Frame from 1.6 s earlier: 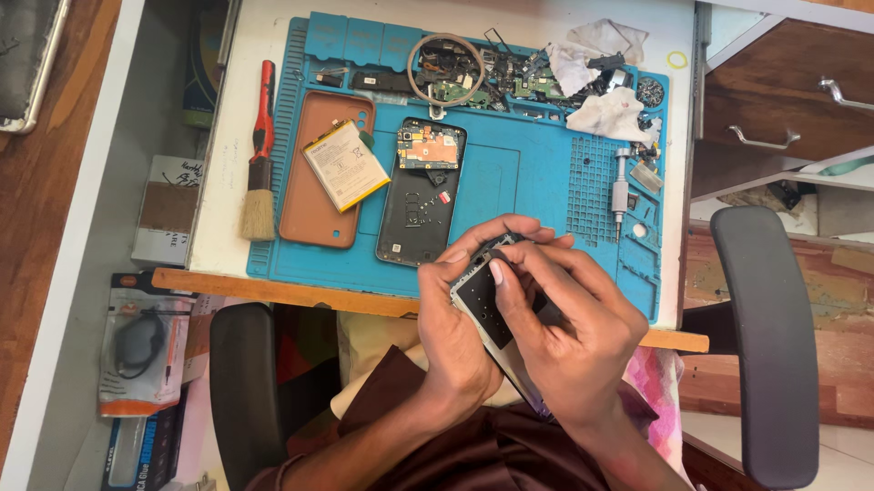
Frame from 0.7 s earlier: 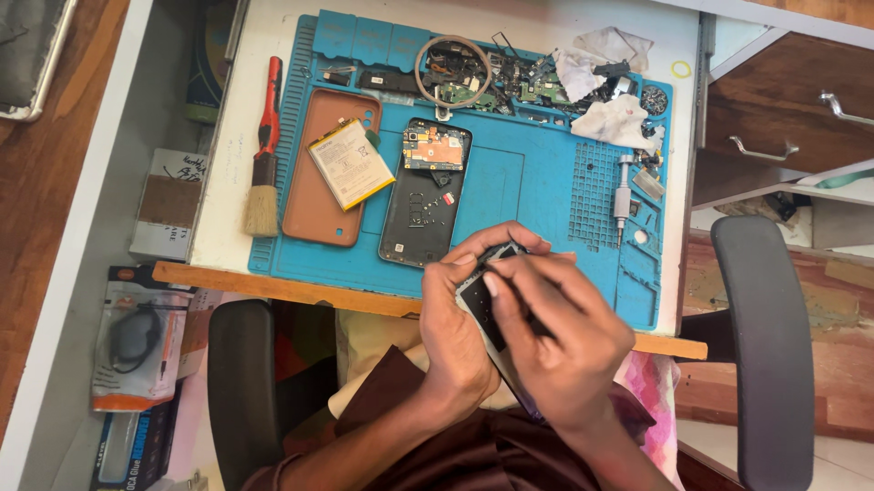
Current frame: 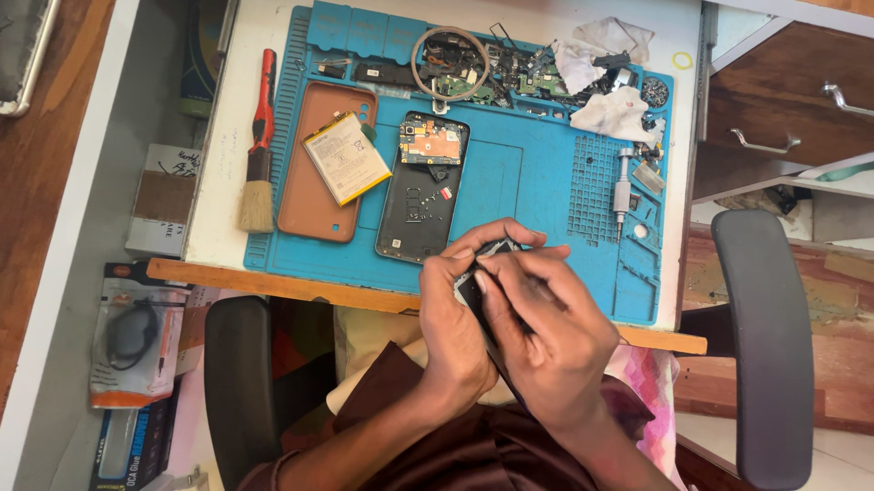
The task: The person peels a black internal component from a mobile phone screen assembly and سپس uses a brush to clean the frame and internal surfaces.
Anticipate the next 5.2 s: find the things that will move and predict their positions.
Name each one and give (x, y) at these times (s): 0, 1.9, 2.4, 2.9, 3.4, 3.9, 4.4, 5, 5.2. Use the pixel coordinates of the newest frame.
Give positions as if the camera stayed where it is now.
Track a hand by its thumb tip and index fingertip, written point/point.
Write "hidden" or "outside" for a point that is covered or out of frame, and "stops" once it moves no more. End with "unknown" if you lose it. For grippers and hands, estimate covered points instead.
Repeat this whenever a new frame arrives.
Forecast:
phone screen frame, silver with black panel: (508, 327) (517, 331) (521, 344) (513, 328) (512, 327) (513, 330) stops
small flat black scraper piece: (478, 266) hidden hidden hidden (498, 242) (491, 243) (493, 238) (525, 236) (526, 236)
left hand: (459, 254)/(523, 239) (455, 243)/(527, 224) (449, 221)/(535, 205) (447, 210)/(539, 212) (451, 210)/(533, 213) (464, 227)/(531, 218) (466, 235)/(523, 222) (471, 236)/(534, 221) (462, 223)/(544, 212)
right hand: (486, 281)/(496, 257) (629, 249)/(611, 219) unknown

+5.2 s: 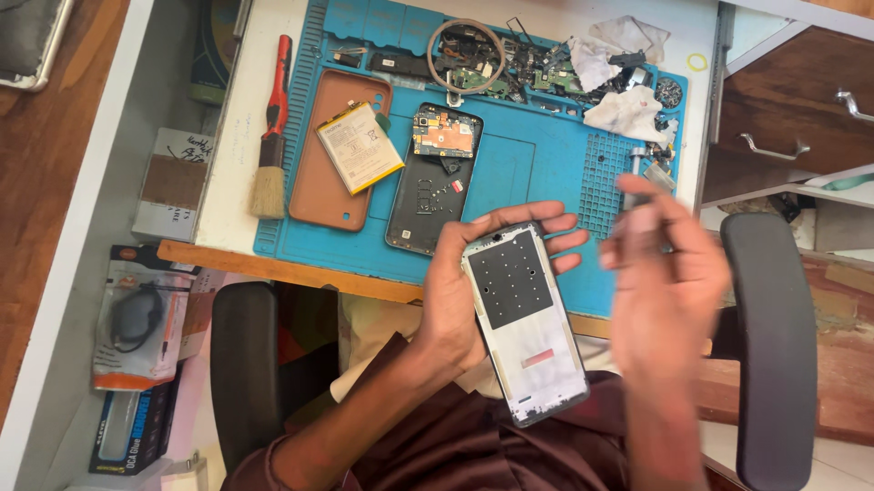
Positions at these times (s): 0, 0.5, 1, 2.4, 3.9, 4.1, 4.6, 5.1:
phone screen frame, silver with black panel: (524, 325) (523, 320) (523, 315) (461, 247) (472, 267) (483, 320) (489, 336) (481, 322)
small flat black scraper piece: (537, 229) (538, 229) (539, 228) (669, 212) (428, 264) (442, 257) (449, 272) (447, 331)
left hand: (473, 214)/(556, 206) (481, 206)/(560, 203) (480, 209)/(555, 209) (402, 226)/(476, 184) (416, 187)/(480, 231) (433, 179)/(496, 235) (462, 178)/(509, 231) (440, 170)/(474, 226)
right hand: (635, 218)/(630, 194) (601, 247)/(607, 221) (545, 243)/(562, 221) (664, 213)/(669, 192) (436, 275)/(441, 250) (454, 270)/(455, 243) (460, 285)/(460, 257) (462, 350)/(456, 321)

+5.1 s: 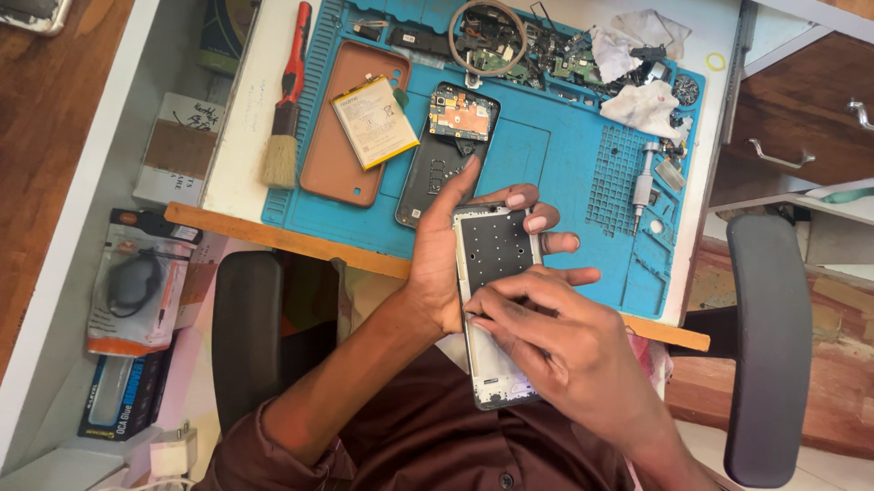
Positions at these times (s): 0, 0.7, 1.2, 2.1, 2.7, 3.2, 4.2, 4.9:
phone screen frame, silver with black panel: (503, 307) (491, 290) (483, 273) (496, 302) (492, 300) (495, 293) (491, 291) (488, 262)
small flat black scraper piece: (468, 314) hidden hidden (472, 208) (476, 206) (466, 214) (479, 212) (444, 236)
left hand: (469, 153)/(502, 210) (459, 147)/(483, 194) (446, 146)/(470, 182) (448, 143)/(519, 208) (445, 143)/(506, 206) (452, 163)/(502, 204) (429, 164)/(498, 199) (435, 170)/(486, 210)
right hand: (482, 333)/(478, 304) (486, 334)/(472, 310) (480, 345)/(465, 322) (483, 226)/(493, 196) (481, 224)/(499, 195) (473, 230)/(490, 200) (486, 234)/(500, 204) (459, 246)/(467, 222)

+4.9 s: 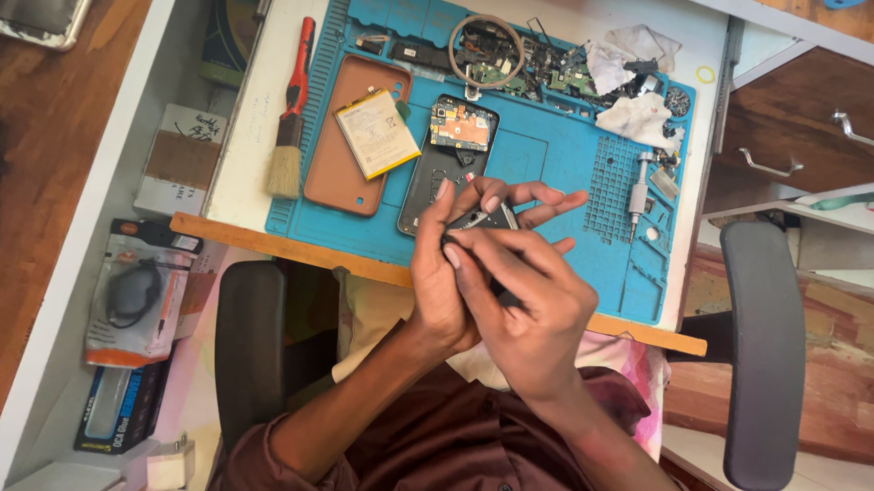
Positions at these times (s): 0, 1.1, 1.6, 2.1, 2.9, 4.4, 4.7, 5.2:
phone screen frame, silver with black panel: (492, 266) (490, 256) (496, 295) (501, 296) (506, 300) (522, 326) stops
small flat black scraper piece: (448, 241) hidden (481, 234) (480, 243) (501, 235) (509, 259) (528, 247) (520, 246)
left hand: (440, 177)/(489, 216) (445, 185)/(484, 221) (445, 184)/(492, 222) (472, 201)/(508, 229) (460, 199)/(521, 223) (499, 198)/(605, 198) (484, 191)/(599, 202) (491, 194)/(600, 219)
right hand: (463, 251)/(471, 227) (472, 256)/(479, 233) (490, 246)/(501, 220) (491, 256)/(500, 229) (512, 248)/(521, 217) (530, 273)/(543, 243) (536, 264)/(551, 235) (530, 259)/(541, 229)

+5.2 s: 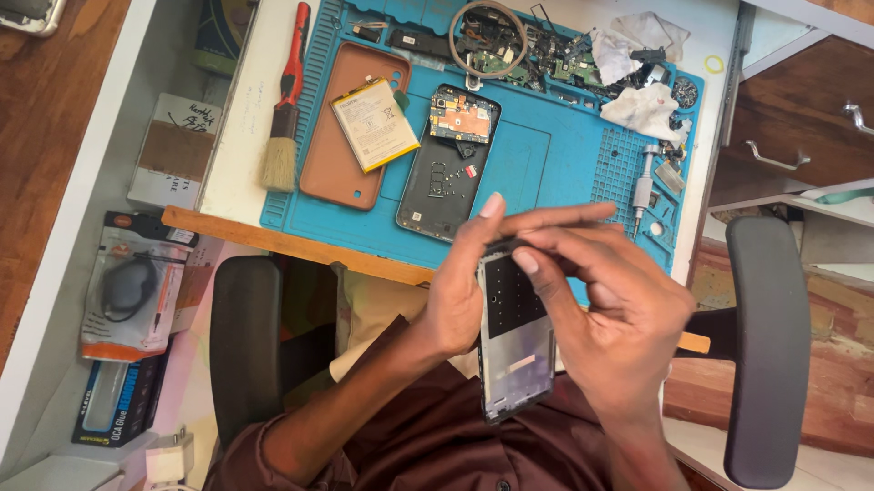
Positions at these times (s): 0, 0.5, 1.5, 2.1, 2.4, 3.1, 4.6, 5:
phone screen frame, silver with black panel: (516, 329) (511, 316) (510, 311) (511, 316) (511, 315) (510, 320) (506, 310) (511, 317)
small flat black scraper piece: (518, 244) (517, 231) (498, 233) (506, 240) (519, 229) (513, 234) (490, 243) (475, 251)
left hand: (488, 191)/(601, 216) (463, 178)/(577, 198) (459, 189)/(558, 208) (456, 186)/(561, 207) (455, 187)/(564, 198) (461, 207)/(555, 214) (444, 200)/(529, 226) (451, 200)/(543, 228)
right hand: (528, 258)/(540, 227) (521, 254)/(539, 222) (505, 250)/(519, 225) (510, 255)/(522, 227) (521, 245)/(534, 223) (515, 246)/(532, 229) (497, 259)/(511, 230) (489, 265)/(501, 237)

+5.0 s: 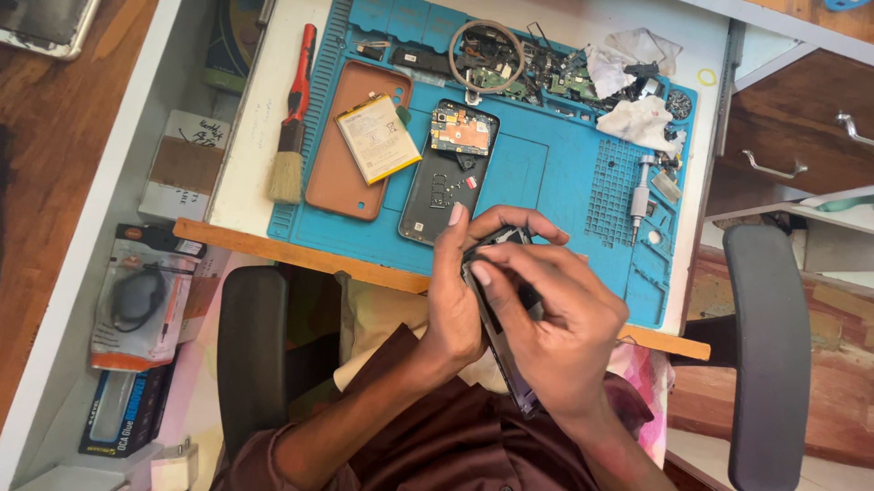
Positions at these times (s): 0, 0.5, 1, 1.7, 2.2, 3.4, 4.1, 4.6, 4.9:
phone screen frame, silver with black panel: (509, 321) (508, 324) (513, 328) (509, 321) (509, 329) (505, 340) (500, 310) (496, 262) (494, 242)
small flat black scraper piece: (474, 256) (497, 248) (508, 246) (481, 251) (477, 255) (473, 317) (508, 336) (541, 276) hidden
left hand: (450, 207)/(540, 234) (451, 206)/(554, 221) (457, 199)/(560, 224) (450, 204)/(543, 238) (453, 197)/(532, 243) (484, 205)/(498, 244) (411, 179)/(496, 200) (405, 201)/(537, 176) (434, 182)/(513, 153)
right hand: (488, 271)/(499, 243) (505, 261)/(518, 233) (516, 257)/(526, 232) (488, 267)/(505, 241) (489, 266)/(499, 242) (506, 329)/(485, 304) (531, 332)/(529, 325) (543, 276)/(547, 261) (523, 243)/(538, 215)

